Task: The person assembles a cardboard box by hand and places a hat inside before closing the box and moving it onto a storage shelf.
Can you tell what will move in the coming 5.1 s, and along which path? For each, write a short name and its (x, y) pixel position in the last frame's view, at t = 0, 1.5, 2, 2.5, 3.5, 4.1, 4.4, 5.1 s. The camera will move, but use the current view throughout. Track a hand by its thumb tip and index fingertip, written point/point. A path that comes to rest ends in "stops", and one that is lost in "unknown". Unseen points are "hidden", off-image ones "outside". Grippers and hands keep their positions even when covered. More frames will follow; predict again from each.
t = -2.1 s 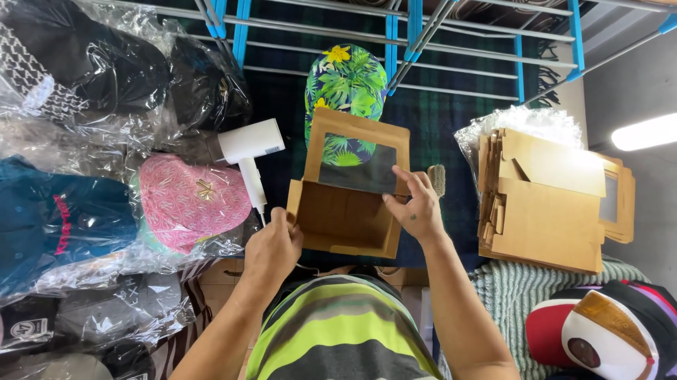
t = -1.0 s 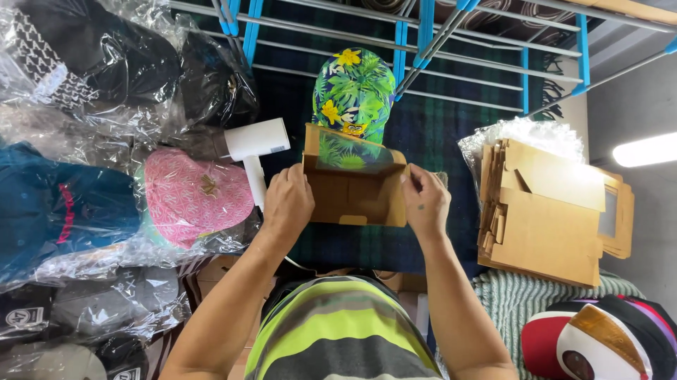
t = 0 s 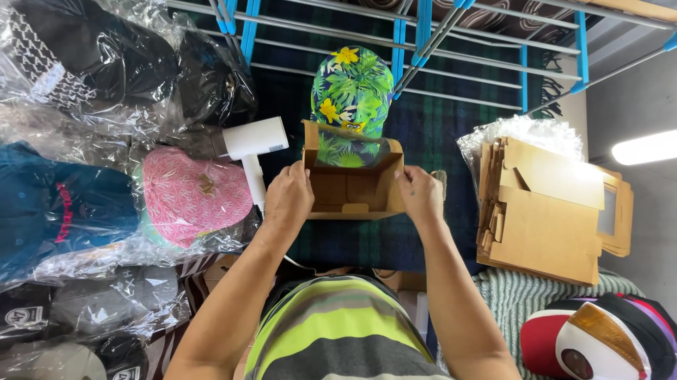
brown cardboard box with clear window: (352, 182) (350, 194) (347, 211) stops
green tropical-print SpongeBob cap: (351, 100) (351, 100) (350, 99) (350, 101) (353, 85) (359, 68) (401, 9) (357, 155)
left hand: (306, 172)/(301, 169) (314, 195)/(292, 206) (307, 69)/(295, 88) (324, 75)/(307, 95) (314, 85)/(315, 65) (298, 68)/(305, 58) outside (311, 149)/(314, 117)
right hand: (394, 174)/(399, 171) (393, 181)/(406, 180) (391, 80)/(388, 100) (385, 85)/(380, 99) (385, 115)/(390, 84) (418, 73)/(414, 54) (500, 18)/outside (405, 149)/(406, 120)

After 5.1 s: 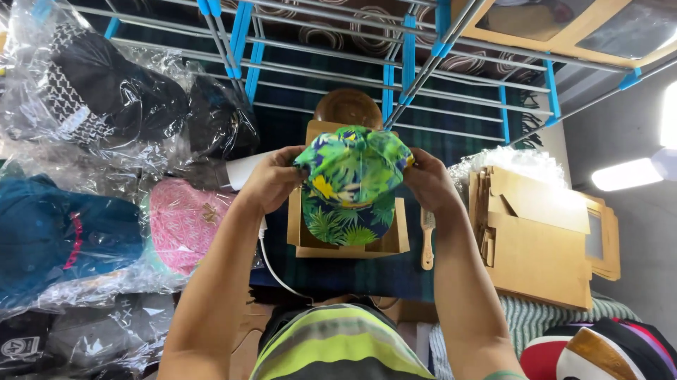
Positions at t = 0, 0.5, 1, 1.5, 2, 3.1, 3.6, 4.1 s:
green tropical-print SpongeBob cap: (351, 184) (355, 181) (359, 180) (357, 190) (357, 200) (349, 211) (355, 207) (349, 219)
left hand: (310, 178)/(312, 150) (300, 152)/(299, 153) (297, 149)/(303, 148) (315, 165)/(325, 159) (350, 143)/(356, 133) (342, 148)/(344, 149) (330, 188)/(334, 190) (318, 217)/(322, 204)
right hand: (396, 178)/(396, 152) (412, 159)/(402, 152) (414, 155)/(386, 145) (422, 170)/(398, 151) (427, 171)/(406, 149) (390, 257)/(387, 233) (397, 220)/(391, 225) (380, 228)/(386, 213)

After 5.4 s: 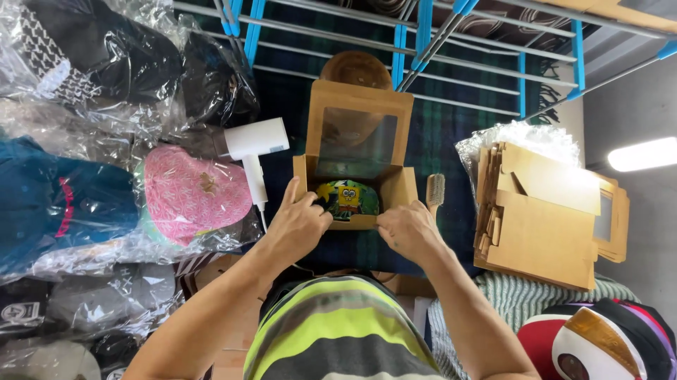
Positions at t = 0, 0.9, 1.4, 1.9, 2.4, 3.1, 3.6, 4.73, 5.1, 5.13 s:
left hand: (332, 216)/(322, 222) (310, 181)/(294, 168) (314, 181)/(312, 164) (316, 183)/(315, 163) (320, 161)/(307, 121) (312, 180)/(313, 150) (326, 197)/(320, 164) (339, 202)/(337, 182) stops
right hand: (378, 225)/(389, 231) (408, 191)/(416, 183) (401, 191)/(402, 182) (400, 200)/(410, 175) (406, 165)/(420, 142) (411, 164)/(409, 156) (407, 213)/(406, 210) (385, 220)/(394, 218) (394, 217)/(403, 204) (394, 217)/(403, 204)

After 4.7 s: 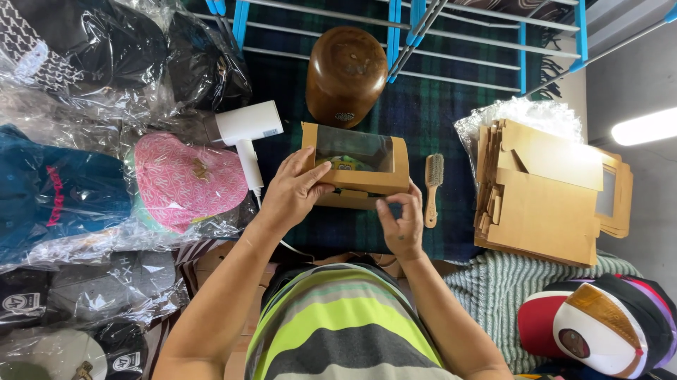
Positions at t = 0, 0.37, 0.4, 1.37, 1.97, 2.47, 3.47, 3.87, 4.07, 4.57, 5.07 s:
brown cardboard box with clear window: (354, 167) (355, 165) (354, 164) (353, 168) (354, 167) (352, 165) (354, 150) stops
left hand: (333, 185)/(330, 164) (330, 184)/(333, 164) (329, 184)/(333, 164) (309, 188)/(307, 185) (310, 189)/(310, 185) (310, 190)/(317, 178) (342, 184)/(322, 162) (341, 193)/(342, 126) (343, 190)/(343, 126) (335, 179)/(351, 161) (347, 185)/(348, 175)
right hand: (381, 201)/(389, 199) (390, 198)/(399, 184) (390, 198)/(399, 184) (394, 198)/(401, 186) (389, 205)/(395, 192) (392, 198)/(394, 189) (375, 187)/(395, 160) (364, 193)/(383, 131) (360, 193)/(384, 133) (366, 186)/(368, 161) (358, 194)/(361, 183)

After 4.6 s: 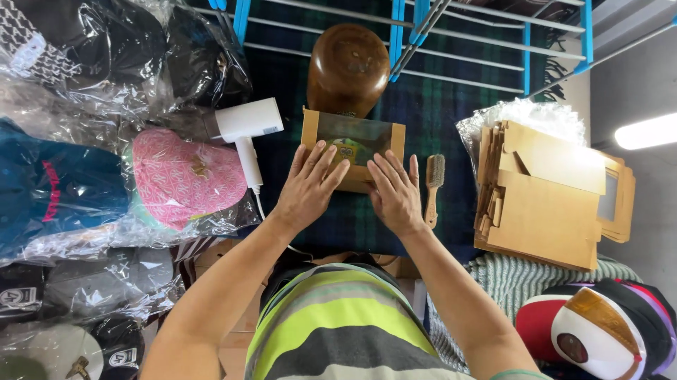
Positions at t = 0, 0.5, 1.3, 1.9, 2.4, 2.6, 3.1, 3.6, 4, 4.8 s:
brown cardboard box with clear window: (352, 150) (353, 153) (353, 150) (353, 150) (353, 150) (353, 149) (352, 150) (343, 170) (345, 176) (368, 180)
left hand: (334, 179)/(350, 161) (346, 185)/(347, 175) (344, 185)/(344, 180) (345, 178)/(342, 170) (351, 181)/(345, 170) (349, 175)/(345, 170) (328, 159)/(311, 146) (301, 215)/(296, 188) (309, 191)/(296, 172) (327, 205)/(318, 176)
right hand: (365, 186)/(368, 161) (357, 194)/(360, 183) (358, 190)/(360, 184) (358, 184)/(363, 174) (361, 182)/(365, 174) (361, 180)/(365, 175) (383, 164)/(398, 152) (376, 223)/(387, 201) (387, 194)/(390, 180) (418, 208)/(403, 191)

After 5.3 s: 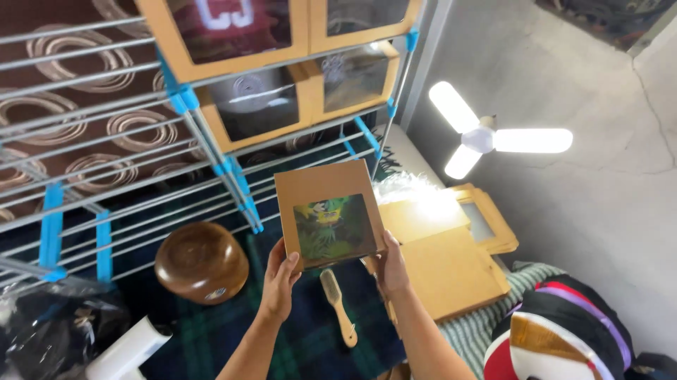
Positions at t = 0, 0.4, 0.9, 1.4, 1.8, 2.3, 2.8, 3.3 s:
brown cardboard box with clear window: (329, 214) (346, 161) (347, 147) (343, 136) (346, 137) (351, 136) stops
left hand: (294, 255)/(289, 237) (318, 174)/(305, 179) (317, 150)/(308, 151) (309, 136)/(299, 132) (313, 135)/(302, 132) (317, 136)/(307, 130) (321, 137)/(311, 129) (322, 138)/(313, 130)
right hand: (386, 233)/(369, 232) (396, 170)/(385, 188) (390, 142)/(379, 148) (370, 152)/(379, 132) (380, 159)/(382, 134) (382, 155)/(384, 132) (379, 147)/(382, 133) (380, 153)/(383, 133)

